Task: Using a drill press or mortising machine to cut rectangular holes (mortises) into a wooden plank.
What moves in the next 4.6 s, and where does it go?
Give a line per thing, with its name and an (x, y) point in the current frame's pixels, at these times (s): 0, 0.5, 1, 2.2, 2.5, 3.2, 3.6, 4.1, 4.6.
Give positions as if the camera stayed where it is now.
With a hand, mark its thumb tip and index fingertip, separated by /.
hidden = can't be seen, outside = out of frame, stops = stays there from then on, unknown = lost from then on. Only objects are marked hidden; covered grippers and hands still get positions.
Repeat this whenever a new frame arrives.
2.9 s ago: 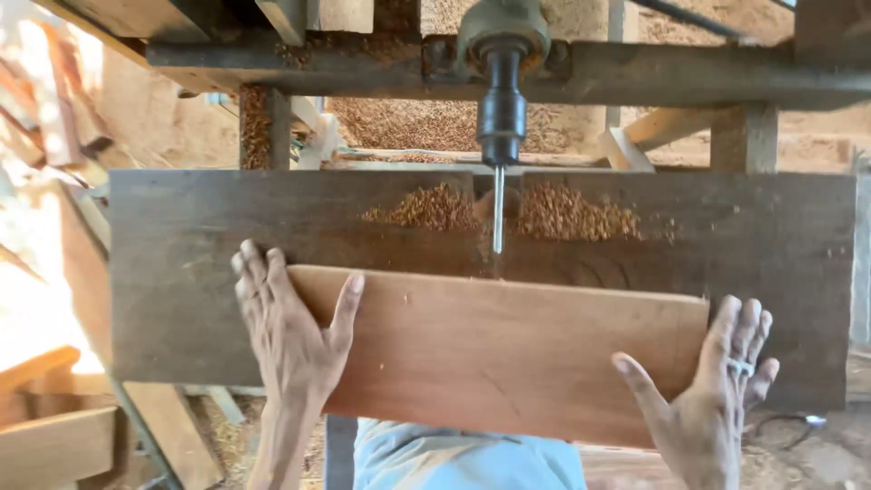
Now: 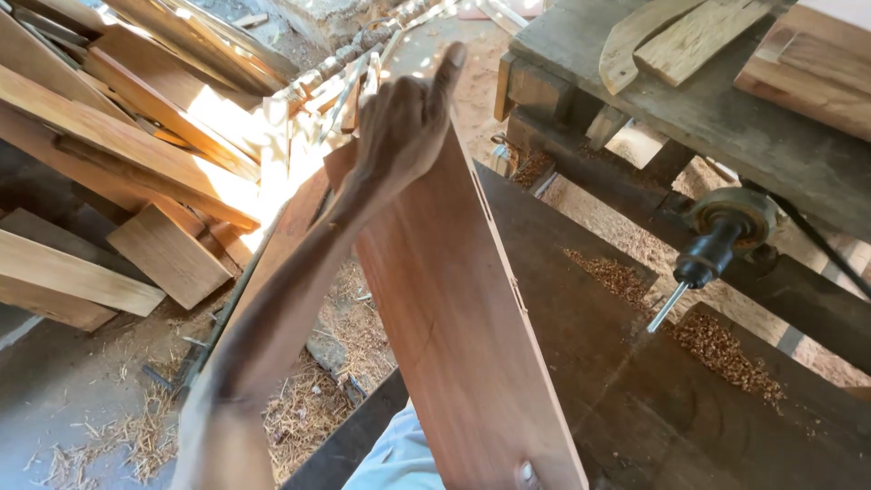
reddish wooden plank with mortise slots: (453, 324) (440, 322) (451, 316) (408, 327) (534, 403) (583, 438) (571, 451) (576, 444) (576, 440)
left hand: (451, 71)/(423, 128) (437, 93)/(397, 141) (397, 60)/(407, 119) (314, 88)/(348, 105) (426, 177)/(436, 177) (527, 465)/(562, 372) (533, 432)/(572, 408) (540, 430)/(576, 407) (543, 437)/(576, 403)

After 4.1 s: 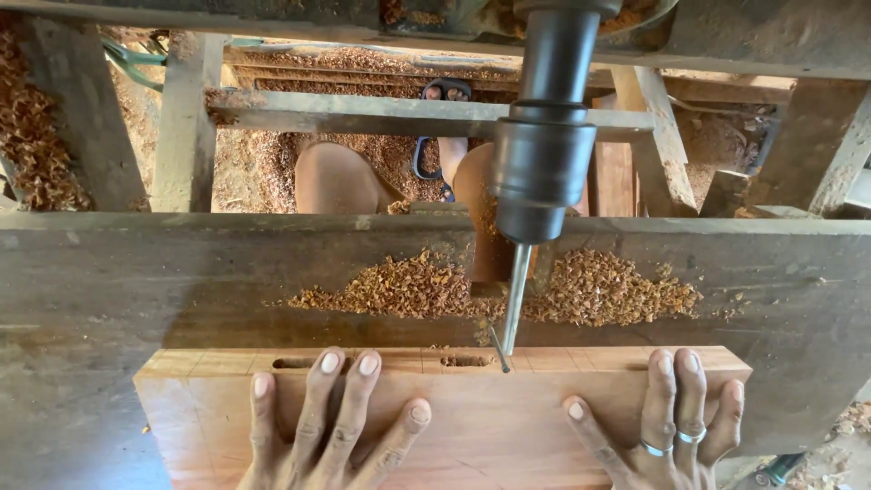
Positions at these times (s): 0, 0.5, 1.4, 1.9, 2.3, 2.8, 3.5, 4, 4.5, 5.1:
reddish wooden plank with mortise slots: (446, 433) (443, 427) (438, 420) (437, 418) (435, 411) (445, 414) (444, 434) (437, 427) stops
left hand: (402, 438)/(417, 394) (410, 451)/(414, 389) (412, 448)/(414, 387) (409, 448)/(415, 385) (402, 424)/(412, 375) (380, 431)/(413, 368) (386, 431)/(418, 399) (397, 435)/(411, 397) stops
right hand: (557, 476)/(572, 388) (559, 465)/(573, 385) (568, 404)/(565, 387) (566, 400)/(566, 381) (566, 411)/(565, 368) (543, 458)/(562, 372) (575, 422)/(565, 393) (568, 402)/(560, 394) (563, 398)/(556, 396) (576, 391)/(560, 392)

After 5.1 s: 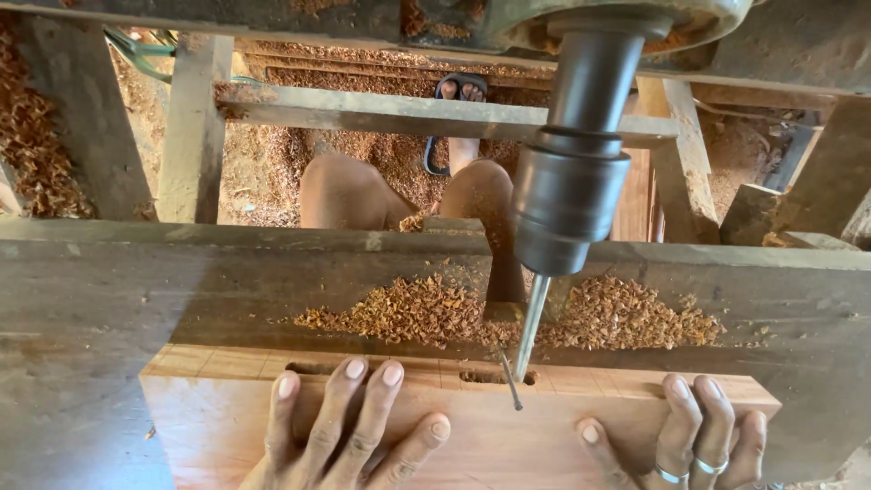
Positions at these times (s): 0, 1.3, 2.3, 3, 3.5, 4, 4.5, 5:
reddish wooden plank with mortise slots: (459, 440) (458, 434) (469, 445) (452, 444) (453, 439) (452, 434) (460, 420) (454, 436)
right hand: (600, 408)/(590, 414) (594, 424)/(593, 404) outside/(602, 412) (587, 430)/(583, 419) (581, 431)/(584, 413) (581, 429)/(587, 414) (596, 421)/(593, 394) (585, 426)/(581, 414)

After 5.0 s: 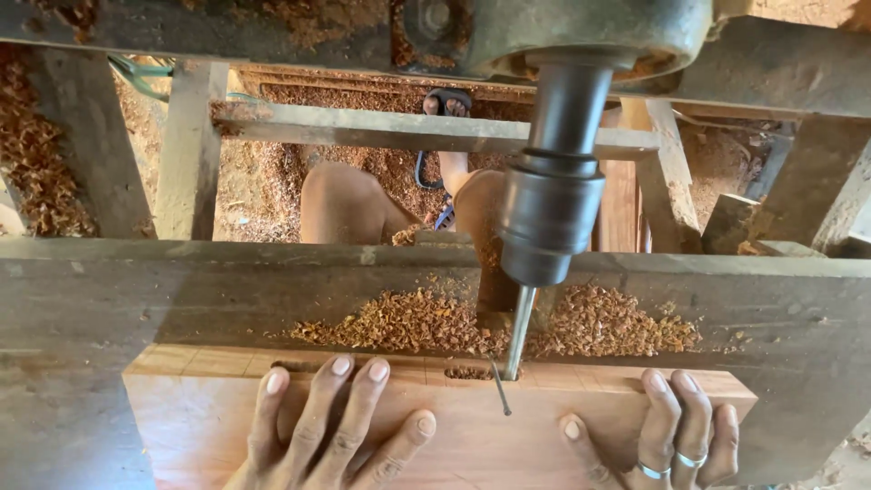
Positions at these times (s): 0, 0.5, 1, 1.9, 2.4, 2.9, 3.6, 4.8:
reddish wooden plank with mortise slots: (441, 434) (451, 439) (453, 443) (458, 438) (450, 443) (451, 438) (452, 452) (448, 424)
left hand: (404, 453)/(422, 406) (392, 456)/(424, 406) (411, 457)/(431, 416) (403, 440)/(438, 408) (408, 453)/(426, 412) (399, 437)/(438, 405) (383, 450)/(428, 406) outside/(321, 415)
right hand: (571, 424)/(564, 410) (580, 426)/(576, 414) (574, 437)/(575, 418) (578, 429)/(584, 417) (570, 436)/(572, 417) (576, 427)/(578, 413) (560, 485)/(573, 412) (584, 487)/(589, 417)

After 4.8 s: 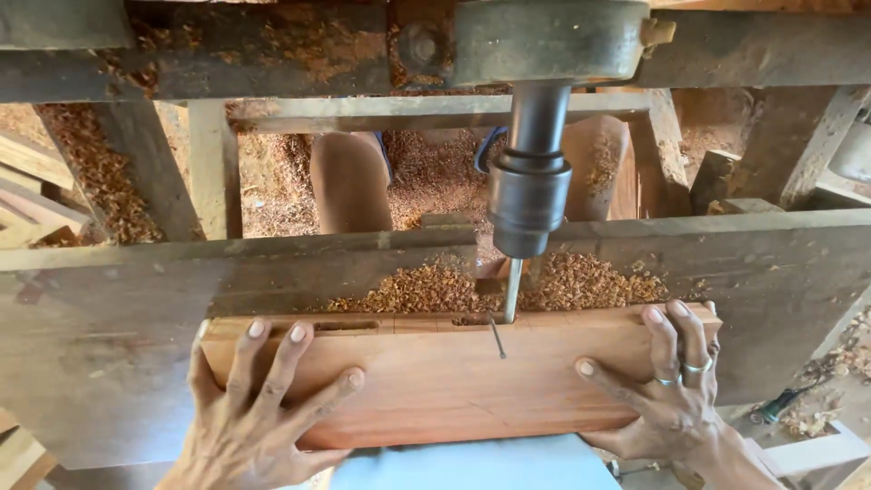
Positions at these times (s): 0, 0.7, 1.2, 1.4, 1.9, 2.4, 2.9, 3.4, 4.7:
reddish wooden plank with mortise slots: (460, 380) (493, 382) (479, 378) (480, 377) (499, 373) (486, 375) (459, 380) (459, 370) (483, 382)
left hand: (351, 462)/(353, 375) (366, 452)/(376, 374) (353, 452)/(366, 381) (350, 456)/(363, 379) (370, 450)/(380, 368) (369, 456)/(379, 370) (354, 460)/(361, 375) (353, 450)/(356, 368) (368, 453)/(375, 373)
right hand: (582, 429)/(583, 370) (598, 437)/(600, 373) (589, 430)/(590, 375) (587, 427)/(588, 372) (606, 442)/(601, 372) (604, 427)/(599, 367) (592, 431)/(585, 373) (573, 433)/(578, 371) (596, 440)/(595, 380)

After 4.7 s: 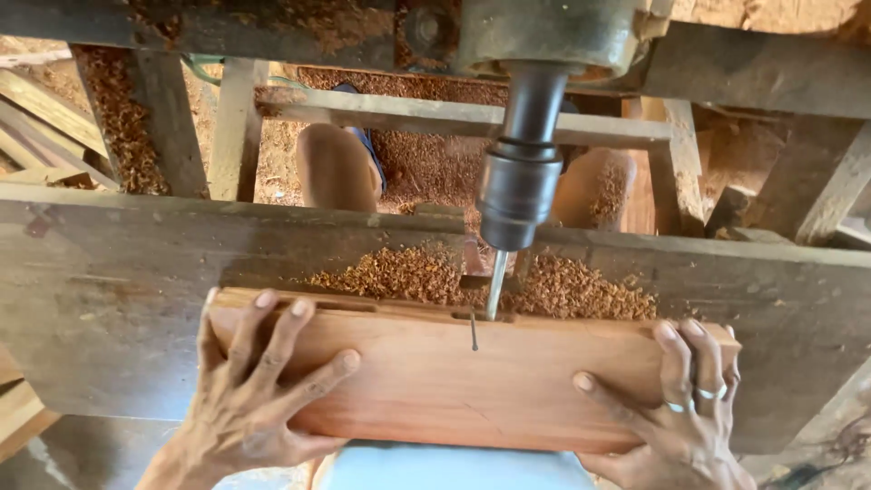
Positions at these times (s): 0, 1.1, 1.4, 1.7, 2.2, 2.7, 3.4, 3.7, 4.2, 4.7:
reddish wooden plank with mortise slots: (470, 378) (456, 378) (480, 375) (456, 368) (479, 436) outside outside (411, 458) (379, 412) (377, 386)
left hand: (346, 445)/(357, 359) (333, 441)/(339, 351) (349, 454)/(360, 360) (336, 445)/(341, 352) outside/(315, 427) outside outside (102, 403)/(145, 388) (388, 479)/(367, 409) (413, 454)/(404, 370)
right hand: (585, 448)/(586, 382) (572, 446)/(571, 377) (579, 442)/(585, 366) (574, 438)/(571, 370) (560, 487)/(563, 429) (545, 489)/outside outside (542, 463)/(562, 451) outside/(556, 428) (501, 471)/(546, 384)

